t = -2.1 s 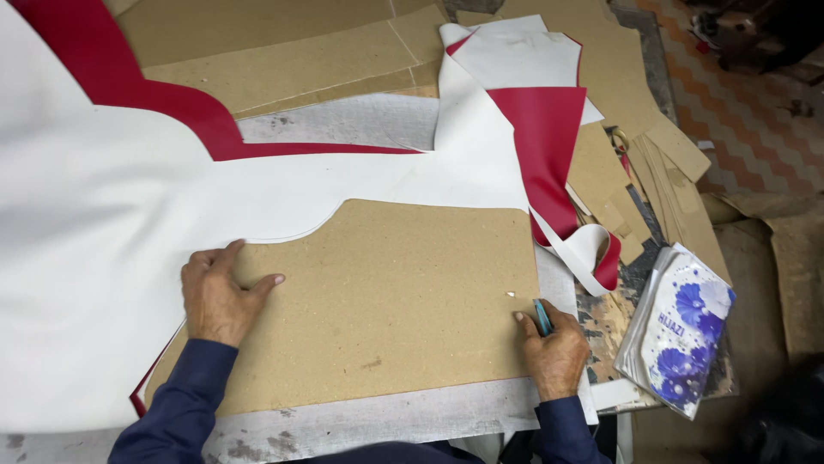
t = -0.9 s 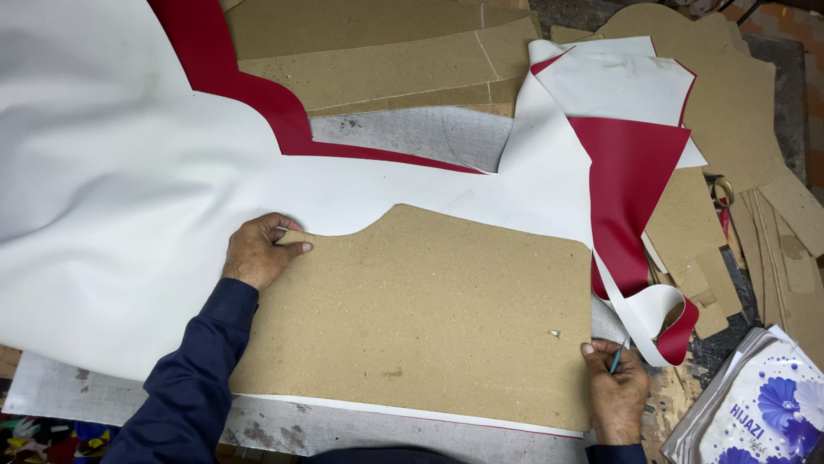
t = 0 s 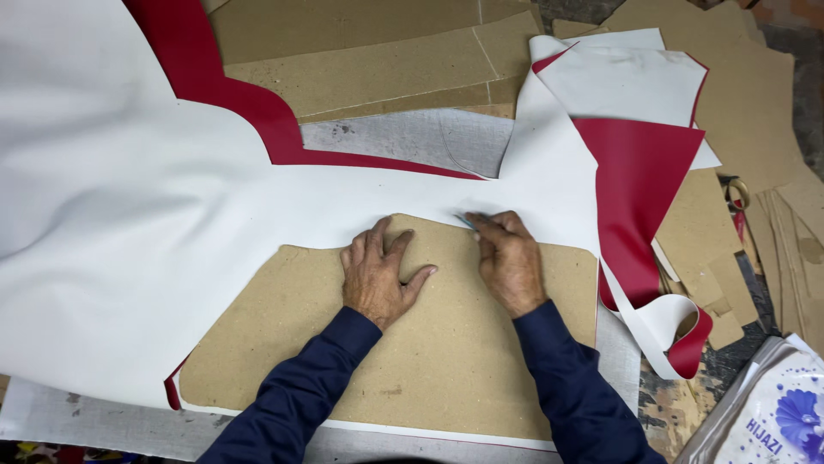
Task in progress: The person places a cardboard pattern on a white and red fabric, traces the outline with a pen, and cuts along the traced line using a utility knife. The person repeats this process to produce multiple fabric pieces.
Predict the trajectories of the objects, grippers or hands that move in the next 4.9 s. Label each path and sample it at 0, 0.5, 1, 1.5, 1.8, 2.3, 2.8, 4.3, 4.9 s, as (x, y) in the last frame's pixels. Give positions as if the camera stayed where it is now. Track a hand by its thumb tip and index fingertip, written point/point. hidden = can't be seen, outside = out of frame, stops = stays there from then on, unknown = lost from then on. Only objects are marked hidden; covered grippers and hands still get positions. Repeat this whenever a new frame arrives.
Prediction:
teal utility knife: (469, 222) (592, 323) (617, 385) (614, 377) (613, 353) (426, 218) (420, 218) (603, 276) (625, 374)
left hand: (434, 271)/(409, 233) (428, 279)/(402, 240) (426, 279)/(400, 239) (425, 278)/(400, 238) (423, 275)/(400, 237) (426, 272)/(401, 237) (424, 274)/(400, 238) (422, 275)/(399, 239) (298, 335)/(277, 306)
right hand: (483, 235)/(471, 212) (569, 318)/(578, 304) (595, 383)/(611, 356) (592, 378)/(608, 353) (591, 355)/(604, 332) (440, 227)/(427, 214) (435, 231)/(422, 219) (602, 281)/(607, 266) (618, 387)/(629, 366)

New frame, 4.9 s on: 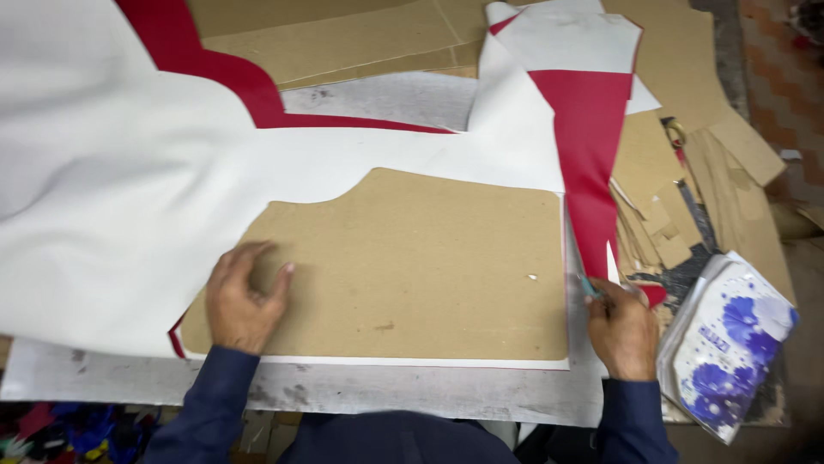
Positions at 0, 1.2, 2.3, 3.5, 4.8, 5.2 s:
brown cardboard pattern: (393, 273) (401, 270) (542, 173) (498, 174) stops
teal utility knife: (590, 287) (594, 297) (567, 346) (465, 334) (402, 211) (414, 207)
large white and red fabric sheet: (129, 180) (129, 180) (129, 180) (84, 155) (121, 153) (121, 153)
white and red cut fabric panel: hidden hidden (387, 274) (353, 322) (330, 322) (330, 322)
left hand: (293, 271)/(271, 247) (237, 355)/(148, 317) (242, 316)/(206, 286) (228, 287)/(187, 247) (344, 241)/(319, 182) (340, 246)/(313, 185)
right hand: (585, 299)/(593, 280) (559, 290)/(571, 299) (544, 349)/(570, 344) (442, 353)/(439, 326) (352, 217)/(331, 206) (364, 215)/(342, 206)

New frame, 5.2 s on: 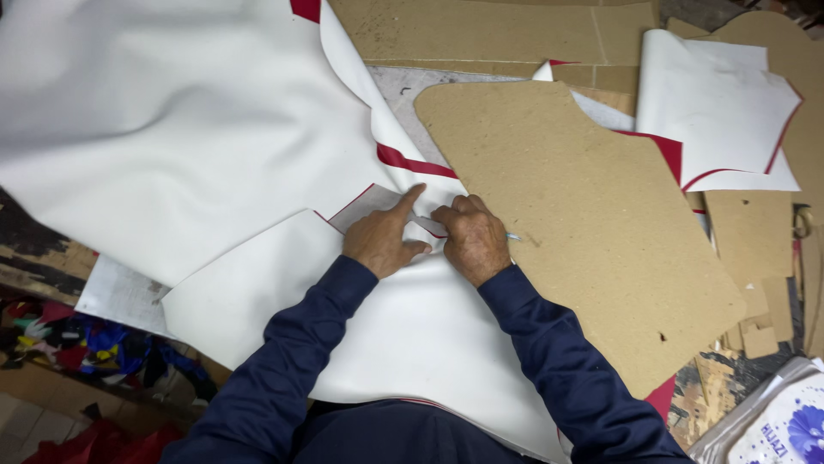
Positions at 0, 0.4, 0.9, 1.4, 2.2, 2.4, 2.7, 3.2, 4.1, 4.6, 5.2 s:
brown cardboard pattern: (586, 219) (586, 219) (586, 219) (586, 219) (586, 219) (586, 219) (586, 219) (604, 244) (651, 162) outside outside
teal utility knife: (510, 237) (553, 310) (560, 347) (587, 340) (623, 330) (626, 333) (607, 377) (696, 388) (611, 426) (508, 336) (696, 284)
large white and red fabric sheet: (174, 129) (174, 129) (174, 129) (174, 129) (174, 129) (174, 129) (174, 129) (174, 129) (174, 129) (174, 129) (264, 108)
white and red cut fabric panel: (399, 329) (427, 350) (304, 275) (278, 290) (499, 301) (502, 298) (756, 215) (750, 133) stops
left hand: (426, 255)/(415, 186) (338, 339)/(356, 326) (164, 273)/(180, 238) (126, 263)/(104, 246) (476, 301)/(441, 252) (538, 318)/(523, 293) outside (628, 176)/(595, 135) (585, 168)/(609, 165) outside (273, 293)/(276, 230)
right hand: (456, 229)/(437, 215) (513, 331)/(538, 278) (529, 338)/(546, 324) (444, 331)/(458, 308) (605, 321)/(603, 295) (599, 323)/(599, 299) (606, 335)/(596, 325) (668, 361)/(706, 361) (690, 409)/(645, 393) (500, 313)/(515, 334) (644, 255)/(692, 269)

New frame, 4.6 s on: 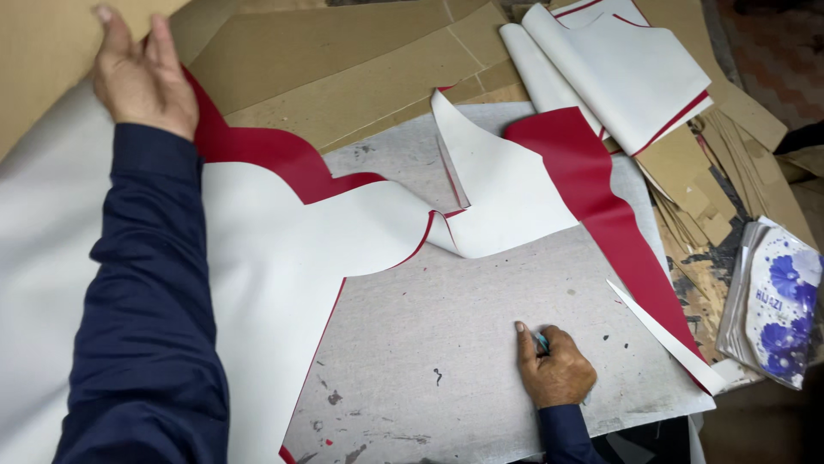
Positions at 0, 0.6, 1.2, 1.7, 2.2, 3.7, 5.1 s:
brown cardboard pattern: (51, 52) (170, 108) stops
teal utility knife: (541, 342) (662, 214) (615, 203) (604, 214) (743, 176) (665, 203) (728, 204)
large white and red fabric sheet: (225, 271) (217, 282) (177, 306) (156, 318) (217, 372) (260, 324) (324, 275)
left hand: outside (311, 433)/(279, 370) (300, 456)/(274, 399) outside/(253, 421) outside (393, 268)/(383, 253) (405, 236)/(412, 229)
right hand: (523, 326)/(544, 336) (609, 212)/(650, 202) (567, 219)/(618, 200) (568, 220)/(585, 223) (689, 172)/(719, 176) (641, 191)/(666, 198) (696, 207)/(718, 209)

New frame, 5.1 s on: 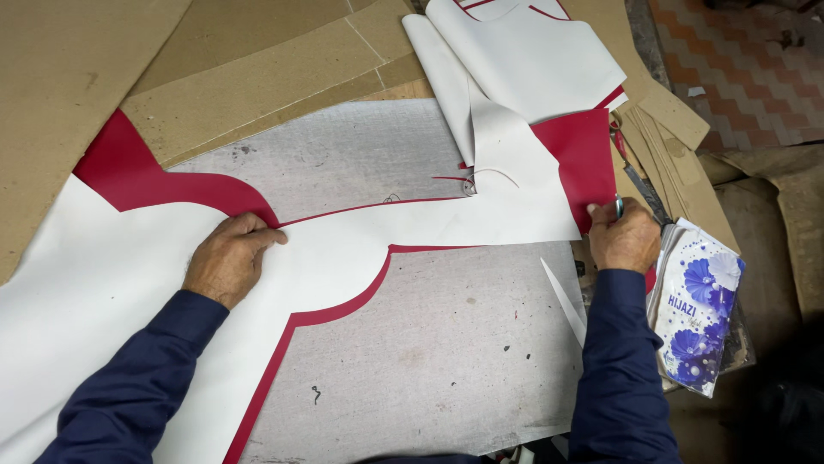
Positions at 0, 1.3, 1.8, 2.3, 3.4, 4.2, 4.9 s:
teal utility knife: (619, 208) (502, 243) (503, 242) (504, 234) (272, 229) (321, 215) (531, 199)
large white and red fabric sheet: (142, 290) outside outside outside (116, 305) stops
long white and red fabric offcut: hidden hidden hidden hidden hidden (475, 226) (565, 201)
left hand: (270, 243)/(281, 236) (248, 321)/(228, 266) outside outside (218, 369)/(217, 318) (236, 360)/(221, 321) (246, 352)/(233, 320)
right hand: (589, 211)/(612, 213) (475, 239)/(491, 226) (475, 239)/(491, 226) (477, 236)/(490, 227) (266, 249)/(266, 228) (302, 268)/(311, 203) (589, 204)/(642, 167)

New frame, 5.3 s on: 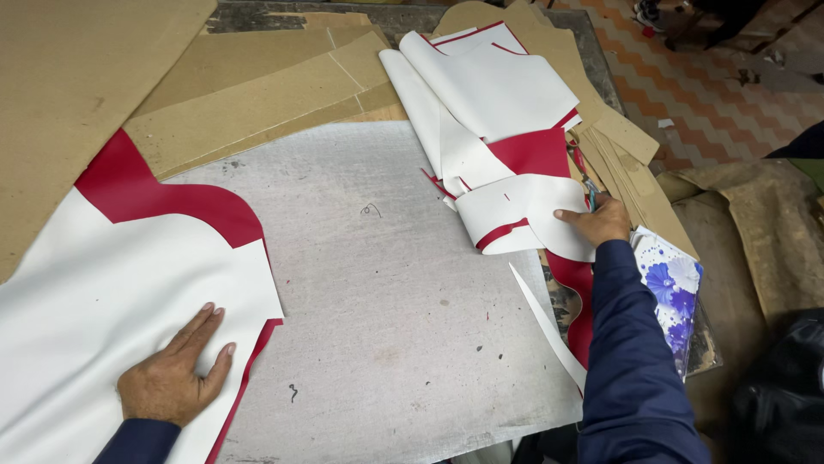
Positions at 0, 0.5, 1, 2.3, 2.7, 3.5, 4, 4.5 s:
brown cardboard pattern: (71, 84) (71, 84) (71, 84) (71, 84) (71, 84) outside outside outside
teal utility knife: (591, 197) (582, 188) (495, 205) (357, 271) stops
large white and red fabric sheet: (116, 303) (116, 303) (116, 303) (14, 347) outside (75, 383) (74, 382) (91, 374)
long white and red fabric offcut: (521, 206) (517, 205) (469, 241) (349, 140) stops
left hand: (228, 347)/(216, 317) (229, 346)/(217, 315) (228, 344)/(217, 314) outside outside outside outside outside
right hand: (550, 212)/(582, 205) (552, 202)/(574, 197) (459, 233)/(490, 188) (201, 357)/(252, 338) (157, 439)/(218, 358) (299, 412)/(318, 359) (301, 417)/(310, 385) outside

